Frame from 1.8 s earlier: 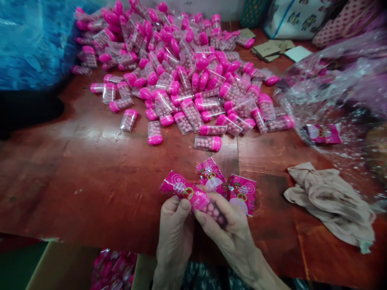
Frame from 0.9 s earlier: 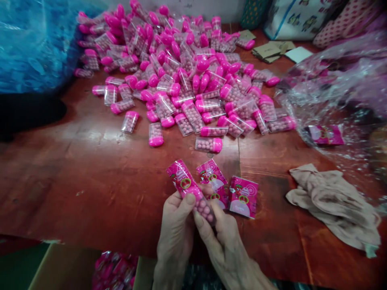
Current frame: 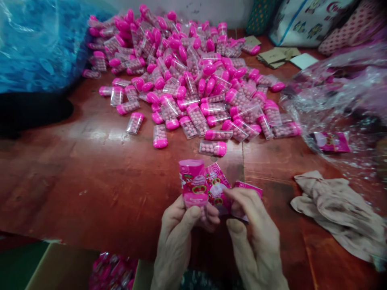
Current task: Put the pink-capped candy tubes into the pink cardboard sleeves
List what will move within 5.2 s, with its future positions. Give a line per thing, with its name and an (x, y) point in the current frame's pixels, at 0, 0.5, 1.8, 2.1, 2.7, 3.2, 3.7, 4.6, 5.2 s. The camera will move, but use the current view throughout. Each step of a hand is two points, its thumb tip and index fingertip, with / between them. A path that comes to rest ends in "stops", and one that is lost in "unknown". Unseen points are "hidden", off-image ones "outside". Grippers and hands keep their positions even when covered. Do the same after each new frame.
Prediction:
pink-capped clear candy tube: (200, 211) (211, 208) (213, 207) (220, 216) (213, 202) (219, 209) (217, 209) (213, 205) (212, 207)
pink printed sleeve: (193, 182) (223, 182) (231, 185) (249, 194) (231, 178) (246, 190) (246, 194) (221, 178) (200, 178)
left hand: (202, 204)/(211, 205) (223, 213)/(228, 211) (227, 213)/(227, 218) (234, 223)/(235, 225) (222, 208)/(221, 202) (226, 209)/(223, 204) (227, 210)/(217, 194) (217, 201)/(211, 193) (199, 197)/(205, 185)

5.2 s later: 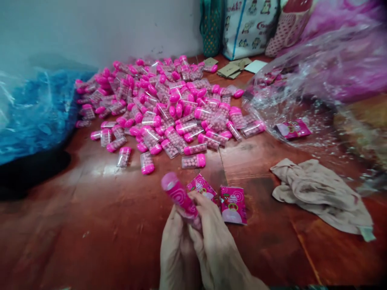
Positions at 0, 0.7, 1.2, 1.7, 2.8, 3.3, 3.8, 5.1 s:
pink-capped clear candy tube: (192, 218) (201, 237) (194, 241) (197, 234) (193, 234) (192, 228) (190, 231) (194, 220)
pink printed sleeve: (178, 195) (185, 206) (173, 209) (178, 201) (180, 208) (171, 213) (167, 210) (178, 199)
left hand: (179, 212)/(186, 199) (200, 222)/(207, 217) (182, 220)/(197, 213) (177, 222)/(198, 211) (185, 224)/(192, 211) (187, 220)/(195, 217) (177, 215)/(192, 211) (189, 220)/(194, 216)
right hand: (193, 225)/(185, 207) (201, 259)/(194, 230) (198, 252)/(183, 238) (206, 223)/(191, 243) (204, 242)/(189, 227) (194, 238)/(180, 232) (189, 245)/(180, 241) (206, 220)/(202, 212)

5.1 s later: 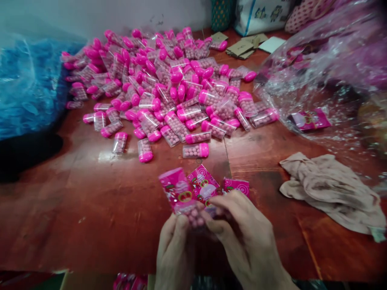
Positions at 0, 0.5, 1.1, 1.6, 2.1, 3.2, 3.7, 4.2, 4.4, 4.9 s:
pink-capped clear candy tube: (195, 215) (201, 215) (211, 225) (210, 221) (217, 219) (211, 210) (205, 214) (201, 212) (199, 207) (199, 206)
pink printed sleeve: (178, 191) (201, 191) (230, 198) (215, 188) (222, 184) (208, 180) (203, 187) (197, 184) (191, 183) (197, 181)
left hand: (189, 214)/(195, 209) (200, 213)/(205, 219) (222, 233)/(215, 216) (215, 220)/(220, 235) (212, 216)/(215, 212) (194, 217)/(204, 202) (190, 209)/(199, 211) (206, 217)/(208, 201) (200, 208)/(206, 198) (204, 208)/(207, 216)
right hand: (209, 217)/(205, 207) (206, 211)/(200, 214) (205, 207)/(212, 215) (215, 202)/(207, 215) (222, 199)/(216, 222) (207, 213)/(201, 222) (205, 218)/(201, 234) (203, 218)/(196, 221) (215, 215)/(213, 197) (218, 207)/(208, 210)

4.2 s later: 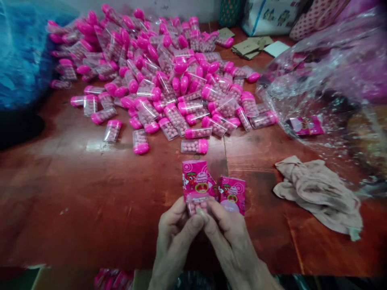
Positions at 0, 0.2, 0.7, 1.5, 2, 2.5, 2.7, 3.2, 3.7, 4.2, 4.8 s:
pink-capped clear candy tube: (198, 208) (197, 203) (196, 202) (199, 206) (198, 204) (201, 201) (200, 200) (197, 198) (197, 198) (197, 207) (217, 219)
pink printed sleeve: (196, 180) (189, 178) (195, 176) (203, 180) (198, 177) (198, 174) (198, 173) (194, 172) (199, 171) (213, 180) (212, 184)
left hand: (204, 213)/(205, 197) (198, 204)/(204, 194) (202, 204)/(203, 212) (198, 206)/(201, 207) (205, 203)/(205, 193) (210, 205)/(208, 189) (208, 203)/(204, 187) (204, 199)/(205, 187) (201, 199)/(207, 201) (192, 203)/(197, 197) (211, 214)/(214, 196)
right hand: (201, 214)/(192, 217) (213, 212)/(212, 194) (216, 204)/(205, 206) (204, 208)/(192, 205) (218, 208)/(207, 194) (212, 199)/(205, 201) (211, 194)/(206, 201) (212, 189)/(205, 197) (208, 183)/(204, 184) (202, 202)/(194, 201) (220, 185)/(204, 189)

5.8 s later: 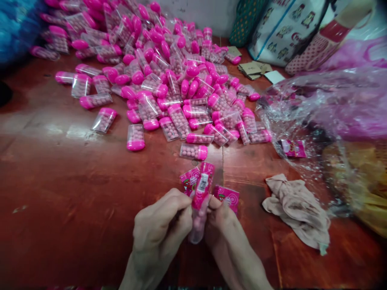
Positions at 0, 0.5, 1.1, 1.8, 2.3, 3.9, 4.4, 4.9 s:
pink-capped clear candy tube: (199, 219) (203, 220) (206, 210) (205, 213) (207, 217) (198, 209) (202, 211) (198, 215)
pink printed sleeve: (203, 185) (203, 185) (207, 180) (205, 183) (201, 186) (191, 183) (191, 190) (186, 197)
right hand: (216, 200)/(200, 210) (203, 219)/(200, 231) (207, 205)/(204, 215) (200, 213)/(194, 224) (202, 216)/(197, 227) (198, 227)/(194, 205) (204, 228)/(196, 212) (199, 230)/(189, 229)

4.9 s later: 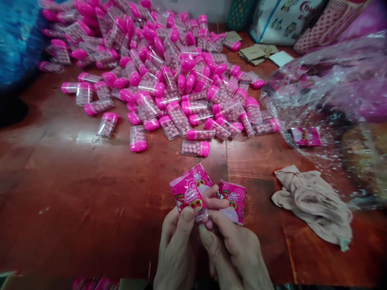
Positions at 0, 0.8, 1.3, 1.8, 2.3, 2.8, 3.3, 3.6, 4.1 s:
pink-capped clear candy tube: (200, 212) (196, 207) (203, 205) (190, 202) (190, 205) (194, 207) (196, 204) (192, 203) (179, 210)
pink printed sleeve: (187, 194) (182, 186) (187, 190) (173, 187) (178, 188) (184, 193) (189, 198) (186, 197) (177, 210)
left hand: (193, 201)/(211, 198) (186, 204)/(195, 213) (199, 207)/(209, 199) (173, 188)/(190, 178) (177, 195)/(199, 184) (183, 196)/(205, 189) (194, 197)/(210, 194) (191, 199)/(210, 192) (170, 202)/(167, 188)
right hand: (202, 227)/(193, 226) (199, 222)/(191, 215) (207, 218)/(197, 223) (194, 224)/(198, 195) (196, 211)/(187, 222) (195, 217)/(187, 223) (193, 221)/(186, 216) (189, 214)/(188, 228) (187, 220)/(184, 234)

